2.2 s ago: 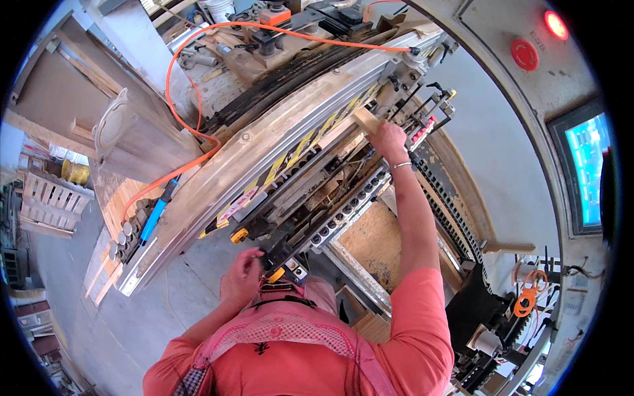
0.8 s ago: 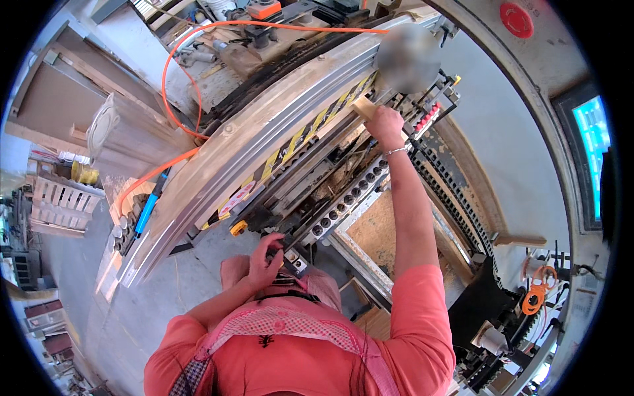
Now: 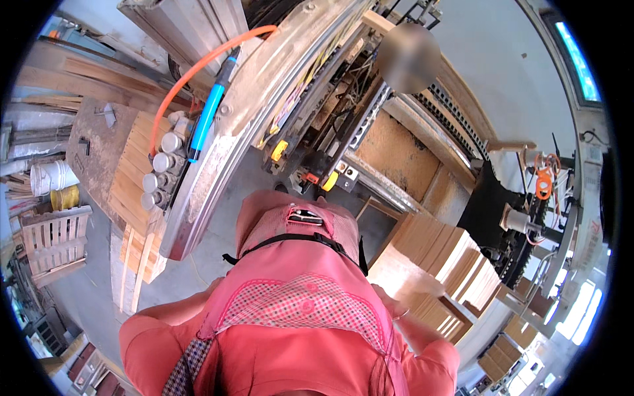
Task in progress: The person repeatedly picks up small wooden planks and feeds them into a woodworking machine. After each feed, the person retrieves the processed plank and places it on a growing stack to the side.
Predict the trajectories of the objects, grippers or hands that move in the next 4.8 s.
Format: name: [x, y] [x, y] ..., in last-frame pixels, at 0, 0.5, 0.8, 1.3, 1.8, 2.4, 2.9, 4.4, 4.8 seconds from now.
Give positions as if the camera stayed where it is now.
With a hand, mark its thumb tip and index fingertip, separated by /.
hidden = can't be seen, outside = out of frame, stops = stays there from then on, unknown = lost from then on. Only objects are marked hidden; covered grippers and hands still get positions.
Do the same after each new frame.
small wooden plank with drilled holes: [377, 22] [377, 22] [377, 22] [377, 22] [377, 22] [377, 22] [377, 22] [384, 30] [366, 92]
left hand: [238, 294]/[237, 293] [237, 286]/[237, 285] [240, 277]/[239, 276] [243, 266]/[241, 264] [257, 232]/[255, 232] [315, 195]/[320, 196] [311, 195]/[317, 196] [354, 134]/[358, 131] [385, 104]/[379, 93]
right hand: [356, 305]/[359, 300] [354, 313]/[349, 310] [355, 316]/[350, 309] [349, 317]/[346, 310] [430, 272]/[428, 273] [453, 292]/[448, 301] [448, 292]/[445, 295] [395, 46]/[400, 39] [400, 109]/[396, 96]

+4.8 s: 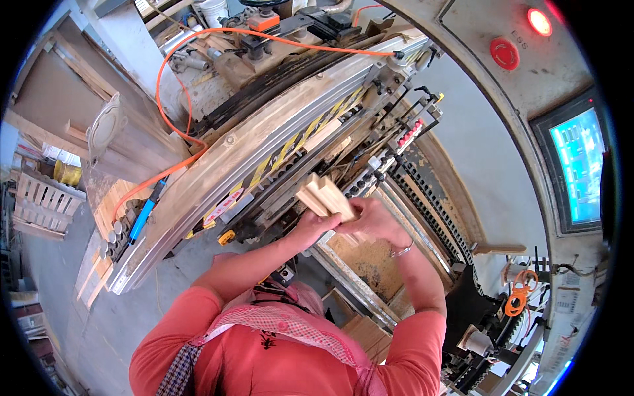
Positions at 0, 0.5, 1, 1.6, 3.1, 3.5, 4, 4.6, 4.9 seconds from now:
small wooden plank with drilled holes: [317, 202] [295, 242] [294, 238] [291, 238] [293, 237] [292, 237] [293, 237] stops
small wooden plank: [337, 201] [359, 131] [356, 128] stops
left hand: [335, 216]/[335, 203] [304, 244]/[307, 244] [303, 240]/[307, 240] [298, 240]/[303, 238] [300, 239]/[306, 236] [299, 239]/[305, 234] [300, 238]/[307, 232] [295, 222]/[309, 229] [305, 234]/[310, 226]
right hand: [345, 225]/[348, 210] [364, 149]/[373, 141] [358, 141]/[372, 138] [363, 143]/[368, 140] [360, 139]/[367, 137] [360, 139]/[366, 137] [361, 138]/[365, 135] [357, 138]/[365, 135] [355, 140]/[368, 134]

